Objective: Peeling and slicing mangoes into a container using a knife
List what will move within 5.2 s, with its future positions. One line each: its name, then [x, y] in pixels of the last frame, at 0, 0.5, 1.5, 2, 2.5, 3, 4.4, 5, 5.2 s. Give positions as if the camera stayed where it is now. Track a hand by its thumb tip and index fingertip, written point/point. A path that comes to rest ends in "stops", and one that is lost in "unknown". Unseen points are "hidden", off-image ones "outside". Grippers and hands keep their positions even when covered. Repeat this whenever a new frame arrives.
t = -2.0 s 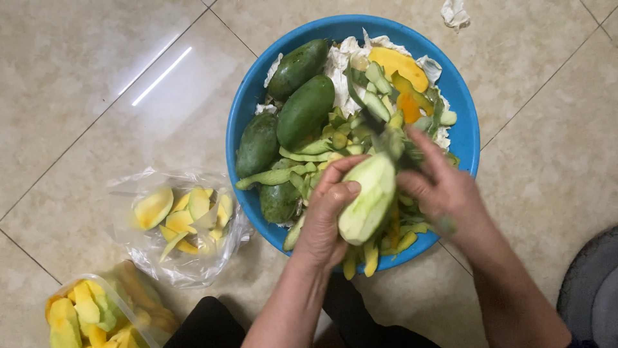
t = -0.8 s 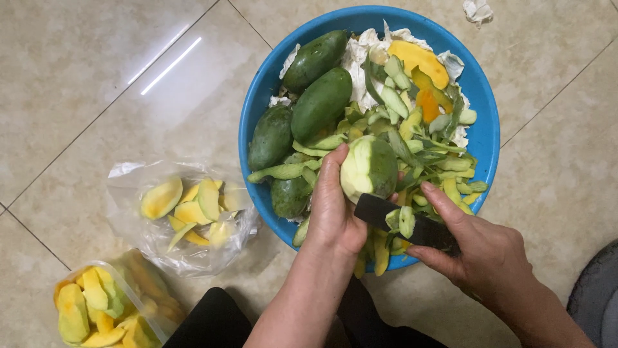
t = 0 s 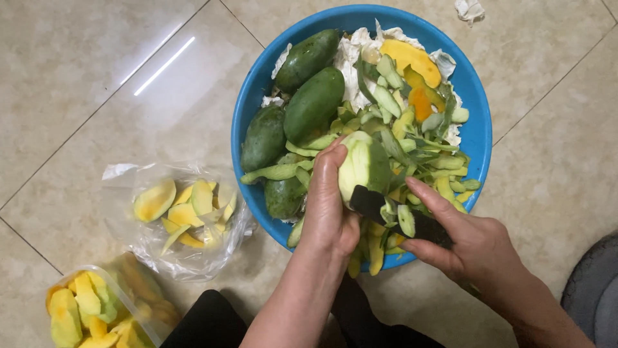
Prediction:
peeled green mango: [364, 168] [360, 163] [371, 197] [370, 185] [360, 180] [361, 187] [344, 168] [348, 176] [351, 180]
dark-bladed knife: [415, 222] [417, 219] [393, 170] [420, 183] [407, 199] [407, 194] [396, 228] [385, 202] [383, 196]
left hand: [337, 153]/[347, 138] [338, 152]/[345, 130] [363, 185]/[364, 154] [357, 176]/[358, 154] [341, 175]/[351, 150] [342, 182]/[353, 151] [318, 151]/[346, 146] [331, 163]/[336, 146] [336, 170]/[335, 152]
right hand: [406, 253]/[413, 185] [413, 245]/[410, 184] [393, 164]/[379, 143] [420, 206]/[409, 159] [394, 215]/[395, 163] [406, 208]/[397, 161] [385, 254]/[394, 188] [373, 230]/[378, 169] [371, 210]/[372, 155]

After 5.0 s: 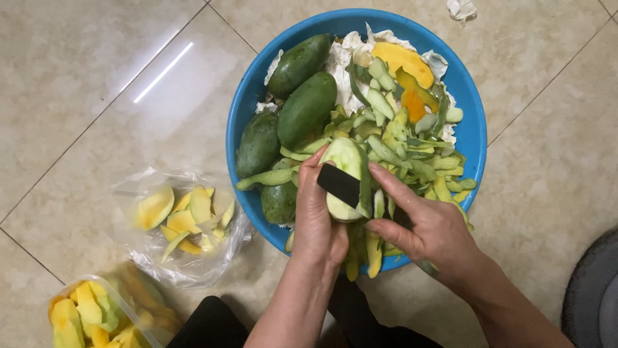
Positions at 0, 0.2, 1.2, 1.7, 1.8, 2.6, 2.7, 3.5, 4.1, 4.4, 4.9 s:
peeled green mango: [345, 179] [348, 183] [361, 205] [349, 171] [347, 172] [353, 182] [350, 184] [348, 170] [355, 188] [353, 188] [351, 192]
dark-bladed knife: [383, 204] [381, 198] [412, 171] [398, 234] [396, 232] [388, 198] [384, 197] [406, 229] [395, 198] [390, 187] [411, 177]
left hand: [327, 167]/[333, 149] [333, 174]/[332, 155] [336, 193]/[364, 160] [325, 156]/[340, 142] [322, 157]/[343, 145] [331, 175]/[335, 151] [331, 174]/[332, 150] [316, 157]/[336, 145] [343, 180]/[345, 152] [339, 185]/[346, 154] [326, 185]/[342, 163]
right hand: [372, 233]/[375, 171] [368, 213]/[369, 157] [428, 141]/[371, 146] [390, 259]/[396, 196] [388, 255]/[394, 192] [375, 224]/[378, 162] [372, 215]/[373, 159] [397, 258]/[406, 188] [384, 221]/[387, 158] [381, 206]/[378, 152] [409, 209]/[403, 149]

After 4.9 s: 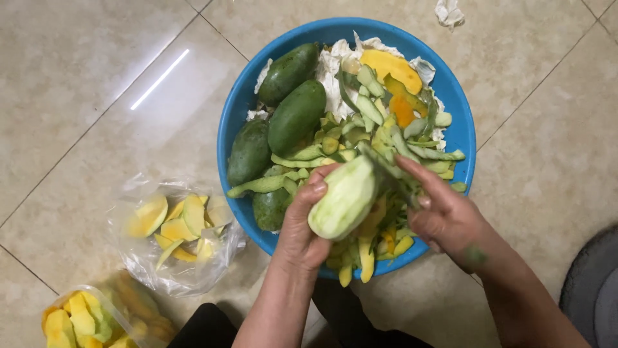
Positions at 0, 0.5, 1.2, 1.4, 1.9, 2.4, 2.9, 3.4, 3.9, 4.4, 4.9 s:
peeled green mango: [347, 198] [350, 213] [340, 228] [343, 232] [338, 240] [332, 225] [349, 220] [337, 192] [267, 125] [233, 162] [224, 175]
dark-bladed knife: [406, 184] [391, 179] [397, 223] [397, 199] [401, 174] [388, 201] [407, 213] [384, 195] [412, 111] [266, 189] [250, 215]
left hand: [323, 191]/[338, 169] [334, 203]/[353, 180] [318, 212]/[347, 191] [321, 218]/[355, 199] [316, 232]/[358, 194] [306, 219]/[345, 174] [321, 218]/[367, 165] [309, 184]/[341, 141] [239, 105]/[260, 86] [196, 153]/[220, 129] [185, 159]/[224, 152]
right hand: [404, 215]/[397, 156] [388, 198]/[383, 149] [393, 250]/[374, 195] [400, 204]/[383, 154] [396, 202]/[418, 131] [408, 155]/[429, 105] [406, 139]/[389, 92] [389, 203]/[394, 111] [412, 121]/[392, 76] [263, 204]/[239, 152] [243, 240]/[232, 160]

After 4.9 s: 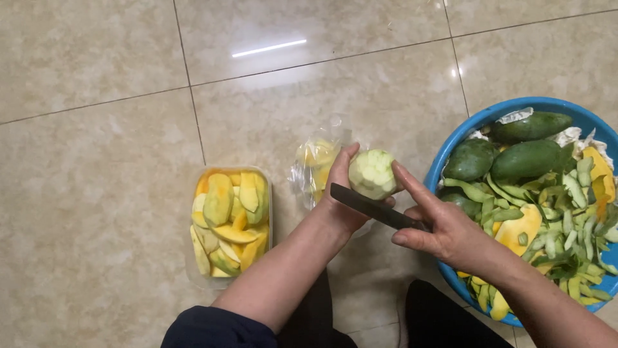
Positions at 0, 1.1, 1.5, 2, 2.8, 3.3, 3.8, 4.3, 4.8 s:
peeled green mango: [373, 174] [376, 178] [381, 185] [378, 188] [377, 191] [385, 183] [373, 199] [373, 201] [363, 223]
dark-bladed knife: [397, 220] [400, 215] [404, 212] [402, 212] [397, 207] [402, 202] [392, 213] [390, 212] [389, 224]
left hand: [352, 144]/[383, 157] [355, 149]/[376, 148] [363, 150]/[379, 147] [362, 153]/[381, 153] [356, 155]/[375, 159] [364, 173]/[363, 140] [378, 205]/[371, 161] [374, 219]/[365, 158] [352, 225]/[371, 193]
right hand: [394, 238]/[394, 168] [393, 232]/[396, 165] [399, 227]/[402, 165] [388, 232]/[394, 163] [391, 219]/[391, 161] [394, 232]/[407, 158] [384, 240]/[384, 175] [390, 242]/[382, 173] [381, 260]/[372, 189]

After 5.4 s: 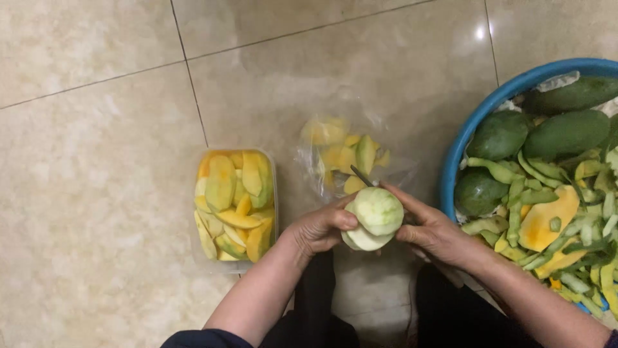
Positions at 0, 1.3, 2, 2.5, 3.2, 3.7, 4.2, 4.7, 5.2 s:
peeled green mango: [373, 218] [324, 185] [342, 148] [341, 160] [346, 181] [348, 196] [345, 200] [355, 215] [331, 194]
dark-bladed knife: [404, 223] [414, 186] [396, 213] [386, 201] [390, 196] [379, 194] [378, 194] [380, 192] [402, 195]
left hand: [354, 225]/[384, 196] [302, 165]/[318, 150] [318, 130]/[335, 113] [319, 143]/[335, 132] [325, 156]/[346, 157] [330, 170]/[348, 172] [327, 177]/[345, 177] [343, 187]/[357, 191] [311, 173]/[328, 169]
right hand: [390, 230]/[383, 180] [416, 183]/[402, 152] [393, 233]/[397, 174] [383, 220]/[382, 166] [380, 212]/[377, 158] [368, 210]/[363, 163] [374, 212]/[366, 175] [375, 191]/[365, 168] [399, 183]/[385, 169]

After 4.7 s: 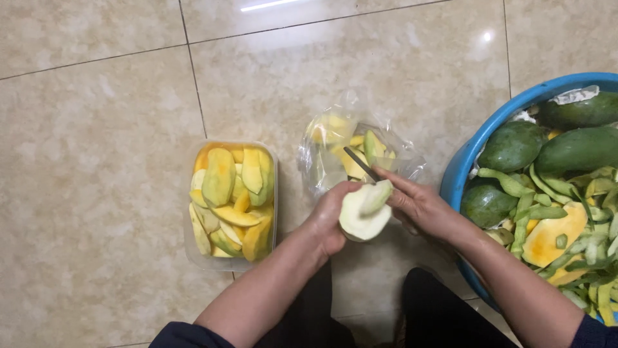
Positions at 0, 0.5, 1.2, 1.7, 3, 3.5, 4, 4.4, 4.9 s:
peeled green mango: [363, 215] [340, 192] [347, 171] [352, 179] [356, 192] [343, 206] [368, 176] [365, 168] [373, 164]
dark-bladed knife: [391, 192] [414, 197] [390, 224] [388, 216] [387, 193] [395, 202] [395, 216] [391, 230] [392, 213]
left hand: [353, 185]/[366, 190] [321, 169]/[338, 165] [331, 143]/[358, 149] [333, 158]/[354, 160] [345, 157]/[363, 176] [333, 179]/[350, 182] [353, 158]/[356, 142] [357, 140]/[367, 137] [357, 137]/[368, 143]
right hand: [386, 191]/[377, 167] [412, 185]/[398, 169] [389, 245]/[386, 186] [381, 232]/[373, 180] [390, 198]/[379, 170] [390, 178]/[371, 184] [398, 237]/[390, 178] [383, 250]/[389, 178] [386, 229]/[392, 166]

